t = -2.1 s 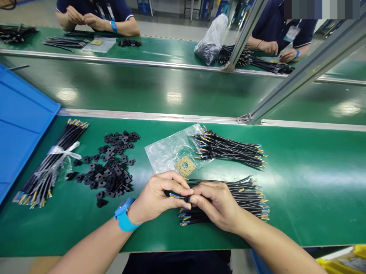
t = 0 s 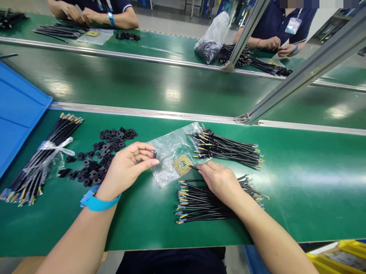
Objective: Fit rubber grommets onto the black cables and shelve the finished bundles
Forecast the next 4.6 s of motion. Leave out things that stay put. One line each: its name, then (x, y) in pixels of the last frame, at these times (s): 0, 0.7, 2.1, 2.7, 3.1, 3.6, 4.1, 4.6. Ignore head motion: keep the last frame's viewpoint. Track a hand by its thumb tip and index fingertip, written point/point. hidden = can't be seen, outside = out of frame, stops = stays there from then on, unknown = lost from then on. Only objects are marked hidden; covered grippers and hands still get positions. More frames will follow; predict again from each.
black cable with coloured wire ends: (226, 181) (209, 184) (205, 197) (202, 199) (234, 147) hidden hidden hidden
black rubber grommet: (154, 155) (171, 172) (182, 193) (183, 198) (214, 138) hidden hidden hidden
black cable with coloured wire ends: hidden hidden hidden hidden (214, 182) (212, 181) (226, 175) (221, 176)
black rubber grommet: hidden hidden hidden hidden hidden hidden (137, 165) (165, 159)
left hand: (159, 160)/(153, 151) (172, 180)/(170, 168) (188, 204)/(181, 190) (189, 211)/(188, 194) (112, 143)/(114, 138) (129, 160)/(129, 158) (133, 169)/(139, 169) (167, 164)/(164, 158)
right hand: (201, 170)/(198, 171) (200, 183)/(189, 177) (194, 195)/(188, 189) (189, 198)/(192, 204) (223, 145)/(216, 134) (203, 179)/(203, 181) (203, 169)/(200, 172) (206, 171)/(195, 164)

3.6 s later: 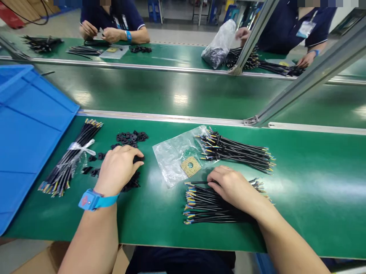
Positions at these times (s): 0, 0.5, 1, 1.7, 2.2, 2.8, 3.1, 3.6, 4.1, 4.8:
black cable with coloured wire ends: (220, 183) (234, 177) (228, 177) (223, 180) (223, 192) (216, 192) (248, 163) hidden hidden hidden
black rubber grommet: hidden (147, 165) (173, 159) (183, 168) (193, 184) (193, 188) (224, 157) hidden hidden hidden
black cable with coloured wire ends: hidden hidden hidden hidden hidden hidden hidden (227, 191) (233, 188) (238, 172)
black rubber grommet: hidden hidden hidden hidden hidden hidden hidden hidden (156, 171) (166, 158)
left hand: (141, 159)/(141, 158) (144, 168)/(150, 169) (176, 164)/(173, 158) (185, 175)/(183, 168) (190, 185)/(192, 180) (192, 193)/(196, 167) (147, 174)/(147, 159) (139, 188)/(140, 185) (155, 166)/(151, 167) (171, 162)/(170, 152)
right hand: (211, 181)/(210, 183) (211, 171)/(207, 174) (213, 172)/(202, 165) (214, 182)/(199, 173) (202, 187)/(200, 186) (197, 191)/(195, 191) (226, 162)/(222, 158) (207, 189)/(209, 187) (204, 180)/(203, 182) (212, 171)/(203, 169)

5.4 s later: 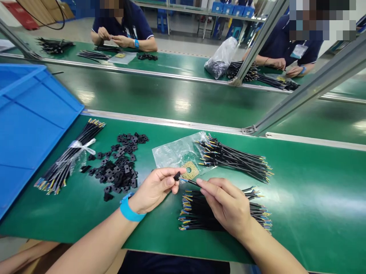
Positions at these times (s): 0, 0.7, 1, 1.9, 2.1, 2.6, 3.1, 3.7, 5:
black cable with coloured wire ends: (220, 190) (216, 199) (210, 202) (218, 198) (211, 203) (222, 188) (227, 181) (233, 174) (233, 174)
black rubber grommet: (177, 176) (184, 193) (185, 198) (187, 189) (191, 199) (200, 184) hidden hidden (208, 171)
black rubber grommet: hidden (156, 171) (156, 171) (156, 171) (156, 171) (156, 172) (156, 172) (157, 161) (178, 174)
left hand: (175, 180)/(184, 172) (192, 201)/(193, 186) (191, 207)/(198, 192) (187, 192)/(187, 187) (189, 200)/(192, 194) (165, 180)/(163, 170) (159, 171)/(157, 172) (158, 164)/(157, 161) (178, 176)/(177, 174)
right hand: (206, 188)/(196, 181) (199, 195)/(196, 193) (195, 199)/(192, 206) (198, 195)/(195, 189) (195, 199)/(191, 201) (204, 186)/(201, 185) (212, 180)/(211, 178) (206, 181)/(204, 182) (204, 187)/(196, 181)

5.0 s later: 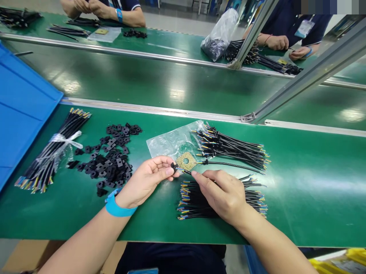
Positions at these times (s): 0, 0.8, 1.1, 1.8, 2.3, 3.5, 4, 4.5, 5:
black cable with coloured wire ends: (220, 180) (225, 189) (224, 188) (212, 188) (212, 190) (243, 167) hidden hidden hidden
black rubber grommet: (174, 167) (178, 169) (175, 170) (183, 183) (190, 188) (220, 163) hidden hidden hidden
black cable with coloured wire ends: hidden hidden hidden hidden hidden hidden (221, 182) (230, 179) (230, 179)
black rubber grommet: hidden hidden hidden hidden hidden hidden hidden (121, 183) (165, 156)
left hand: (175, 169)/(174, 166) (179, 173)/(176, 168) (176, 176)/(171, 174) (182, 186)/(176, 168) (186, 192)/(179, 168) unknown
right hand: (203, 179)/(195, 173) (206, 196)/(196, 187) (205, 194)/(196, 188) (200, 191)/(195, 186) (198, 187)/(194, 187) (225, 165)/(221, 164) (207, 181)/(208, 180) (203, 174)/(195, 172) (206, 170)/(196, 162)

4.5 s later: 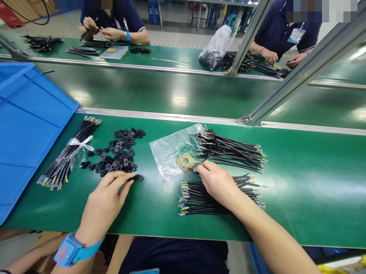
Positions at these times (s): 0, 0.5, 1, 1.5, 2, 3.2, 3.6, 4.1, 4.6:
black cable with coloured wire ends: (228, 177) (225, 176) (221, 177) (212, 177) (211, 178) (207, 184) hidden hidden hidden
black rubber grommet: (127, 180) (165, 153) (171, 159) (176, 163) (180, 168) (186, 182) hidden hidden hidden
black cable with coloured wire ends: hidden hidden hidden hidden hidden hidden hidden (216, 183) (223, 178)
black rubber grommet: hidden hidden hidden (137, 173) (137, 173) (137, 173) (138, 176) (160, 157) (164, 151)
left hand: (131, 180)/(134, 174) (168, 155)/(167, 151) (173, 158)/(172, 156) (176, 161)/(177, 153) (181, 172)/(179, 155) (185, 191)/(183, 154) (142, 180)/(143, 173) (159, 160)/(161, 156) (166, 156)/(163, 149)
right hand: (202, 173)/(195, 172) (204, 168)/(194, 161) (204, 172)/(198, 165) (202, 174)/(192, 169) (203, 176)/(194, 172) (196, 180)/(194, 182) (210, 165)/(209, 163) (203, 182)/(203, 184) (203, 171)/(197, 171)

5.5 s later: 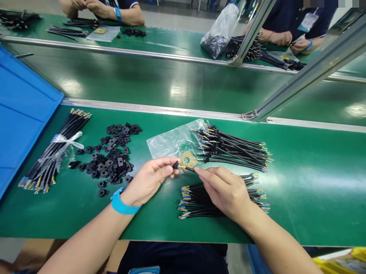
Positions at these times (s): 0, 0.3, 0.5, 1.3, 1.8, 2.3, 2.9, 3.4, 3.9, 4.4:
black cable with coloured wire ends: (217, 175) (217, 179) (210, 184) (209, 190) (226, 181) hidden hidden hidden hidden hidden
black rubber grommet: (176, 164) (178, 169) (182, 177) (187, 188) (202, 176) hidden hidden hidden hidden hidden
bundle of black cables with grommets: (233, 148) (233, 148) (233, 148) (233, 148) (233, 148) (233, 146) (236, 139) stops
clear plastic bag with yellow pad: (177, 145) (177, 145) (177, 145) (177, 145) (177, 145) (177, 145) (177, 145) (175, 153) (175, 153) (174, 147)
left hand: (175, 167)/(178, 161) (183, 175)/(182, 167) (188, 185)/(187, 174) (191, 195)/(193, 181) (187, 190)/(186, 165) (162, 175)/(161, 157) (163, 178)/(161, 159) (166, 179)/(159, 156) (164, 180)/(159, 157) (159, 168)/(158, 177)
right hand: (206, 176)/(195, 169) (205, 188)/(192, 176) (201, 187)/(191, 181) (191, 189)/(188, 191) (208, 177)/(203, 174) (214, 155)/(225, 128) (225, 155)/(230, 130) (216, 169)/(211, 169) (209, 159)/(204, 158) (210, 158)/(203, 156)

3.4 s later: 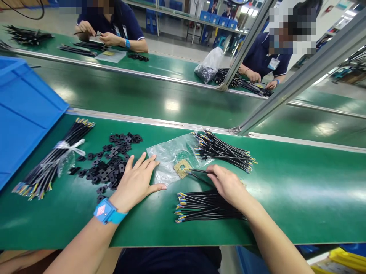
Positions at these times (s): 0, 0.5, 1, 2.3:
clear plastic bag with yellow pad: (175, 159) (174, 159) (174, 154) (176, 151)
left hand: (164, 185)/(157, 164) (162, 187)/(157, 164) (159, 174)/(157, 183) (175, 155)/(174, 148)
right hand: (209, 175)/(205, 175) (203, 166)/(198, 166) (204, 166)/(197, 164) (209, 167)/(200, 159)

